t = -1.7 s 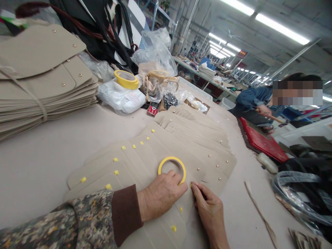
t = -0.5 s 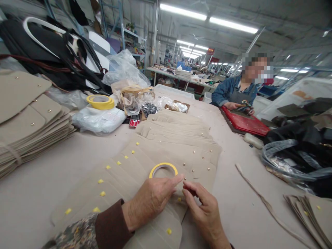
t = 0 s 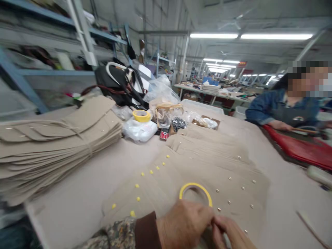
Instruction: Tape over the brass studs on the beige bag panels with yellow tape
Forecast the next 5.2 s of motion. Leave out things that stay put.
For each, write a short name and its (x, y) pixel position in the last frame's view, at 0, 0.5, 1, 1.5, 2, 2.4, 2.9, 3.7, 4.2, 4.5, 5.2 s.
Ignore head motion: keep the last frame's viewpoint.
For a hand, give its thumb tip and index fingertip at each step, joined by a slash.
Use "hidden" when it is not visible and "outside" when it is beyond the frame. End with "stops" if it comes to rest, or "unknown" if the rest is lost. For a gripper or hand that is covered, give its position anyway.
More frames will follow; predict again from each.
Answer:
thin yellow tape roll: (196, 199) (189, 195) (193, 188) (191, 193) (190, 193) (190, 193) (197, 191) (196, 195) (196, 194) (196, 193) (191, 189)
left hand: (207, 227)/(210, 220) (207, 220)/(205, 220) (203, 205)/(203, 208) (198, 213)/(199, 216) (199, 215)/(200, 217) (199, 216)/(200, 217) (203, 212)/(207, 215) (206, 216)/(208, 219) (210, 215)/(209, 222) (208, 215)/(208, 221) (200, 208)/(202, 213)
right hand: (211, 225)/(207, 221) (214, 216)/(211, 220) (221, 204)/(218, 205) (214, 223)/(216, 232) (210, 224)/(209, 234) (215, 232)/(215, 239) (209, 227)/(213, 246) (219, 222)/(213, 221) (214, 211)/(213, 216) (223, 208)/(223, 215) (220, 209)/(222, 209)

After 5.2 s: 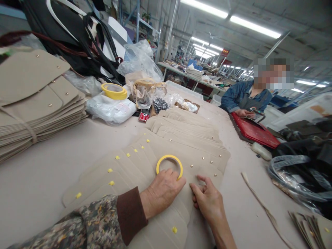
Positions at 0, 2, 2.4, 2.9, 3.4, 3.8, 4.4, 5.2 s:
thin yellow tape roll: (170, 169) (175, 160) (171, 162) (170, 163) (169, 164) (172, 162) (175, 168) (171, 165)
left hand: (177, 183)/(178, 187) (181, 177)/(181, 176) (178, 176)/(178, 179) (177, 180)/(176, 181) (176, 179)/(176, 181) (178, 178)/(178, 181) (186, 188)/(192, 181) (179, 182)/(179, 184)
right hand: (193, 182)/(195, 181) (193, 172)/(189, 174) (193, 172)/(190, 174) (183, 187)/(183, 196) (188, 188)/(187, 192) (183, 187)/(181, 191) (192, 188)/(187, 186) (194, 176)/(192, 180)

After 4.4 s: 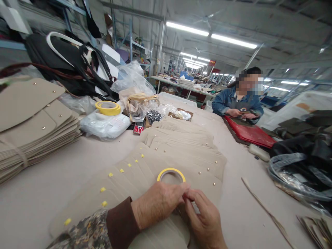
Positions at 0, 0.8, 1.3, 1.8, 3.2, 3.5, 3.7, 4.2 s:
thin yellow tape roll: (171, 181) (168, 177) (167, 175) (167, 174) hidden (175, 180) (175, 182) (176, 183)
left hand: (183, 201)/(189, 193) (177, 195)/(177, 197) unknown
right hand: (189, 201)/(184, 199) (192, 187)/(190, 191) (190, 190)/(187, 191) (190, 193)/(185, 192) (268, 192)/(274, 184) (201, 194)/(195, 187) (200, 199)/(195, 189) (193, 201)/(187, 200)

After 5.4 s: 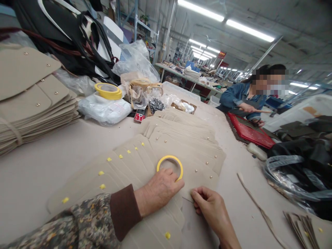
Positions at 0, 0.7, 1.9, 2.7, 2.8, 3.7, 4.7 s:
thin yellow tape roll: (170, 170) (171, 171) (173, 175) (176, 177) (173, 175) (170, 171) (155, 141)
left hand: (175, 187)/(175, 190) (176, 186)/(176, 191) (181, 190)/(184, 192) (185, 191)/(185, 198) (184, 190)/(182, 196) (176, 187)/(176, 190) (164, 156)/(172, 152)
right hand: (192, 191)/(191, 198) (193, 192)/(192, 199) (192, 194)/(186, 196) (198, 182)/(196, 184) (201, 180)/(199, 182) (196, 184)/(195, 189) (197, 178)/(197, 183)

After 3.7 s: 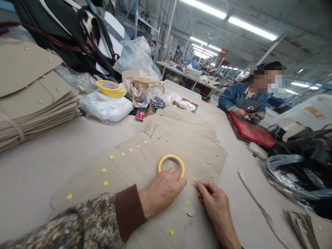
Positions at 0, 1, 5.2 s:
thin yellow tape roll: (171, 169) (158, 139) (49, 161)
stack of taped beige bag panels: (132, 185) (132, 185) outside
left hand: (178, 185)/(178, 188) (167, 154)/(175, 150) outside/(95, 227)
right hand: (198, 182)/(197, 186) (198, 176)/(198, 181) outside

